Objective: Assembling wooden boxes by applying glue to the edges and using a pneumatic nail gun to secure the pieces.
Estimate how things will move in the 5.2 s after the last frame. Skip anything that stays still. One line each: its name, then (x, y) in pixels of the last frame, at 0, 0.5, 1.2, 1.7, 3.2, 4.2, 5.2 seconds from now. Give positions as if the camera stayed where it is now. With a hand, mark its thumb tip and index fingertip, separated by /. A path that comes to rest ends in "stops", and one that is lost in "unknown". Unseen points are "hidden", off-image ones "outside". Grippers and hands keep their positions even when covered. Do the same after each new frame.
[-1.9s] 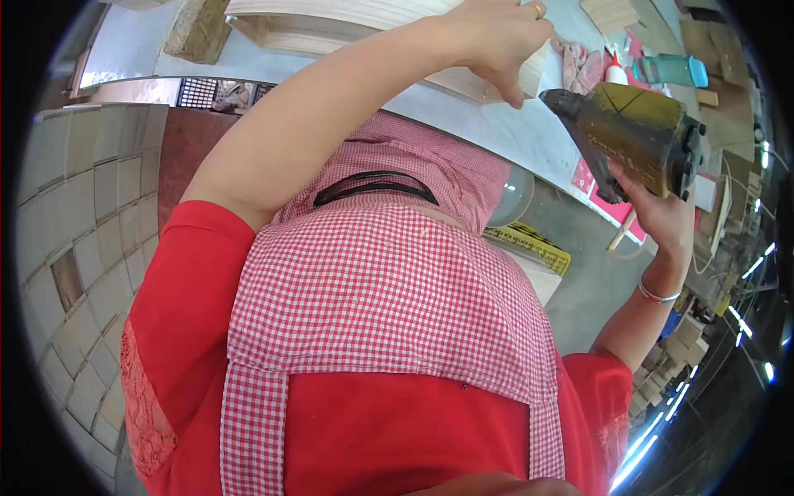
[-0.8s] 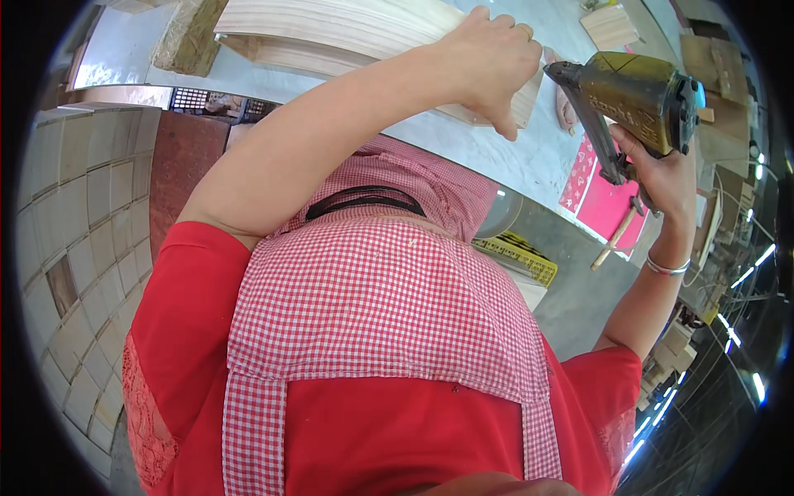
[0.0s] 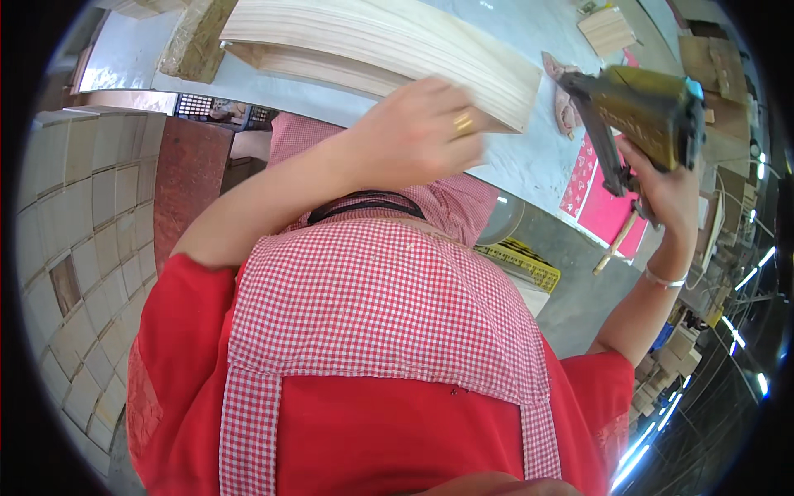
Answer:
long wooden box frame: (387, 52) (482, 89) (467, 95) (463, 110) (443, 79) (451, 82) (454, 85)
yellow pneumatic nail gun: (639, 114) (657, 182) (650, 115) (608, 78) (651, 202) (653, 204) (642, 44)
left hand: (458, 174)/(475, 140) (456, 137)/(455, 101) (399, 85)/outside (406, 114)/(440, 25) (382, 98)/(392, 7) (385, 101)/(396, 7) (384, 103)/(398, 9)
right hand: (619, 143)/(631, 118) (638, 208)/(650, 194) (629, 157)/(653, 115) (593, 115)/(604, 89) (635, 216)/(642, 219) (632, 220)/(641, 221) (626, 88)/(639, 80)

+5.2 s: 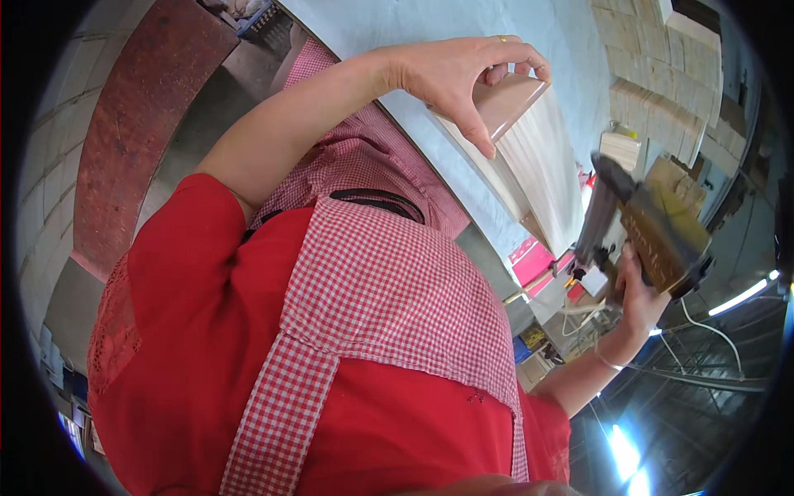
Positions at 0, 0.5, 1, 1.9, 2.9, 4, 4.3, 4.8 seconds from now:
long wooden box frame: (524, 161) (528, 164) (524, 163) (526, 150) (524, 136) stops
yellow pneumatic nail gun: (651, 229) (652, 167) (651, 158) (646, 244) (547, 314) (534, 253) (537, 256) (544, 257)
silver strip of nails: hidden hidden hidden hidden hidden (570, 224) (565, 228) (538, 239)
left hand: (475, 147)/(542, 81) (479, 154)/(542, 84) (472, 149)/(539, 74) (476, 77)/(512, 46) (506, 306)/(516, 286) (470, 276)/(454, 264) (476, 280)/(459, 267) (476, 281)/(461, 265)
right hand: (623, 245)/(632, 241) (618, 194)/(635, 170) (618, 185)/(629, 165) (619, 252)/(625, 250) (544, 316)/(530, 310) (560, 224)/(561, 226) (559, 235)/(557, 235) (525, 252)/(531, 247)

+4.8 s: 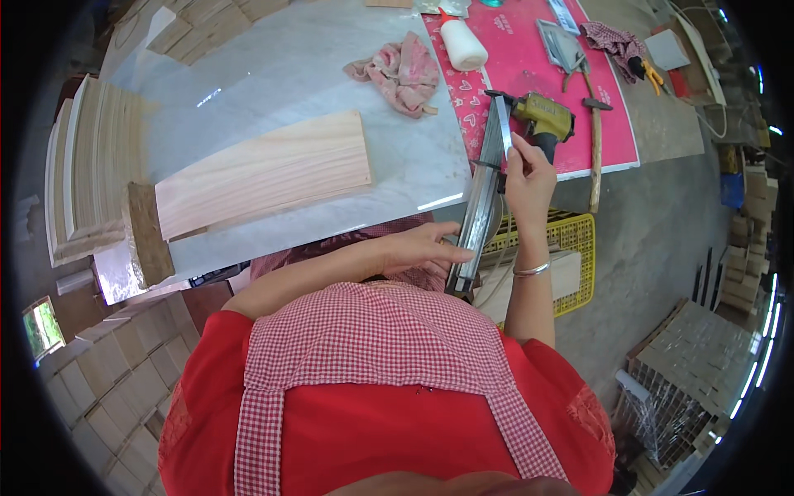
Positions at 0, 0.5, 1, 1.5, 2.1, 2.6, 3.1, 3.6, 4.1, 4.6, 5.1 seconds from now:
long wooden box frame: (267, 171) (267, 171) (267, 171) (267, 171) (267, 171) (267, 171) (265, 176) (276, 179) (279, 182) (274, 184) (277, 189)
yellow pneumatic nail gun: (533, 128) (532, 130) (533, 131) (531, 130) (594, 146) (523, 120) (514, 112) (507, 105) (507, 100) (213, 68) (148, 146)
left hand: (472, 253)/(472, 245) (470, 260)/(468, 243) (472, 267)/(473, 243) (454, 287)/(463, 248) (395, 243)/(384, 217) (204, 229)/(170, 171) (217, 240)/(188, 173) (226, 242)/(195, 175) (228, 244)/(195, 178) (226, 248)/(194, 186) (227, 252)/(191, 191)
right hand: (512, 151)/(514, 138) (498, 151)/(503, 136) (484, 147)/(491, 131) (541, 143)/(545, 148) (570, 181)/(586, 175) (516, 149)/(530, 143) (513, 146)/(525, 143) (509, 150)/(522, 141) (511, 142)/(529, 136) (244, 123)/(259, 78) (176, 183)/(171, 139)

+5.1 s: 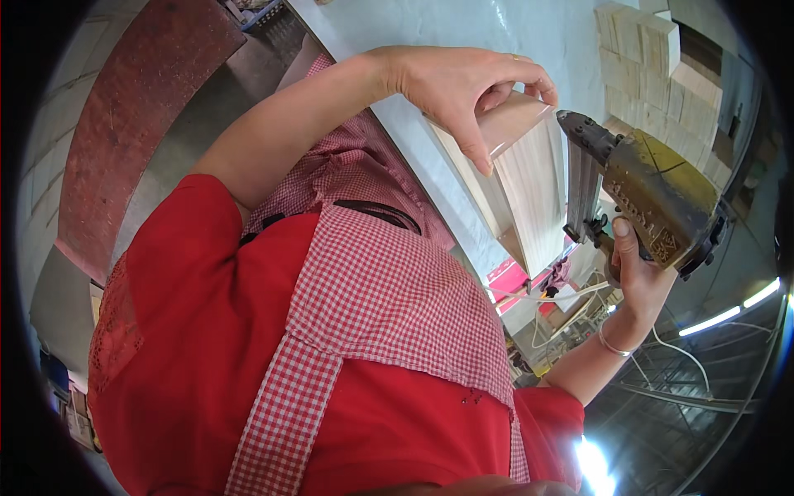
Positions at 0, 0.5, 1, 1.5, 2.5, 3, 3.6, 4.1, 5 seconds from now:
long wooden box frame: (515, 184) (514, 187) (528, 173) (530, 176) (526, 167) (510, 160) (513, 133) (509, 138) (634, 183)
yellow pneumatic nail gun: (651, 196) (650, 181) (640, 183) (638, 183) (642, 227) (555, 285) (537, 266) (563, 298) (563, 298)
left hand: (476, 162)/(548, 103) (474, 163)/(546, 103) (496, 128)/(535, 71) (496, 97)/(533, 71) (492, 95)/(523, 71) (490, 64)/(472, 53) (460, 51)/(429, 46) (462, 74)/(454, 53) (571, 136)/(644, 74)
right hand: (618, 217)/(636, 201) (614, 209)/(628, 188) (605, 221)/(631, 188) (599, 223)/(630, 184) (607, 245)/(625, 226) (535, 286)/(554, 283) (526, 263)/(538, 264) (534, 244)/(533, 224) (664, 285)/(692, 269)

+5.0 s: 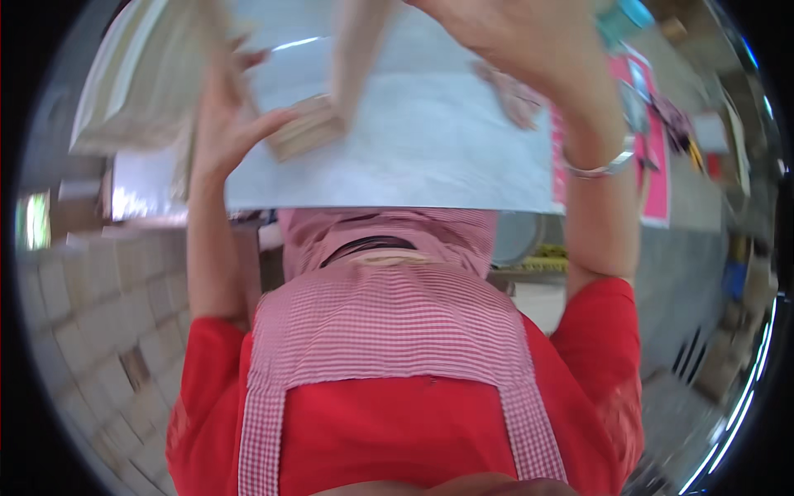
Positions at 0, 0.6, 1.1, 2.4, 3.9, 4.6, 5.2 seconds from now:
long wooden box frame: (304, 56) (329, 80) (330, 81) (327, 76) (369, 121) (332, 116) (369, 112)
wooden-handled hammer: (646, 184) (652, 191) (362, 137) (404, 126) (637, 204) stops
white glue bottle with red nozzle: (570, 84) (570, 84) (570, 84) (570, 84) (588, 76) (309, 147) (478, 98)
left hand: (293, 108)/(243, 36) (317, 114)/(251, 53) (317, 113)/(257, 49) (314, 118)/(266, 60) (362, 171)/(355, 151) (378, 163)/(375, 144) (375, 42)/(357, 46)
right hand: outside (643, 204)/(645, 212) (400, 183)/(385, 143) (432, 169)/(424, 129) (580, 75)/(603, 82) (369, 115)/(398, 81) (591, 100)/(555, 83)

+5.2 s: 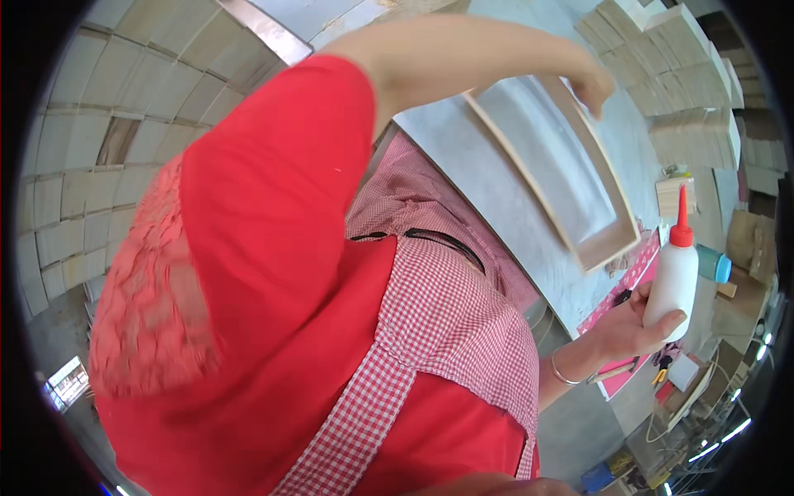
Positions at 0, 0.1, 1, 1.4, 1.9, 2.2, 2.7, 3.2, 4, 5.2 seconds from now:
white glue bottle with red nozzle: (672, 285) (666, 296) (551, 161) (552, 159) (564, 141) (578, 118) (606, 150) (633, 215) (648, 273) (546, 161)
left hand: (601, 128)/(583, 112) (623, 142)/(610, 125) (509, 215)/(536, 205) (509, 215)/(532, 207) (509, 213)/(531, 203) (509, 213)/(531, 204) (507, 213)/(529, 203) (501, 213)/(525, 198) (494, 207)/(520, 192) (506, 217)/(525, 204)
right hand: (685, 318)/(671, 284) (681, 322)/(668, 290) (550, 161)/(583, 149) (554, 154)/(583, 144) (564, 134)/(592, 132) (580, 107)/(608, 113) (611, 138)/(633, 149) (645, 209)/(657, 222) (662, 271)/(666, 283) (553, 157)/(578, 157)

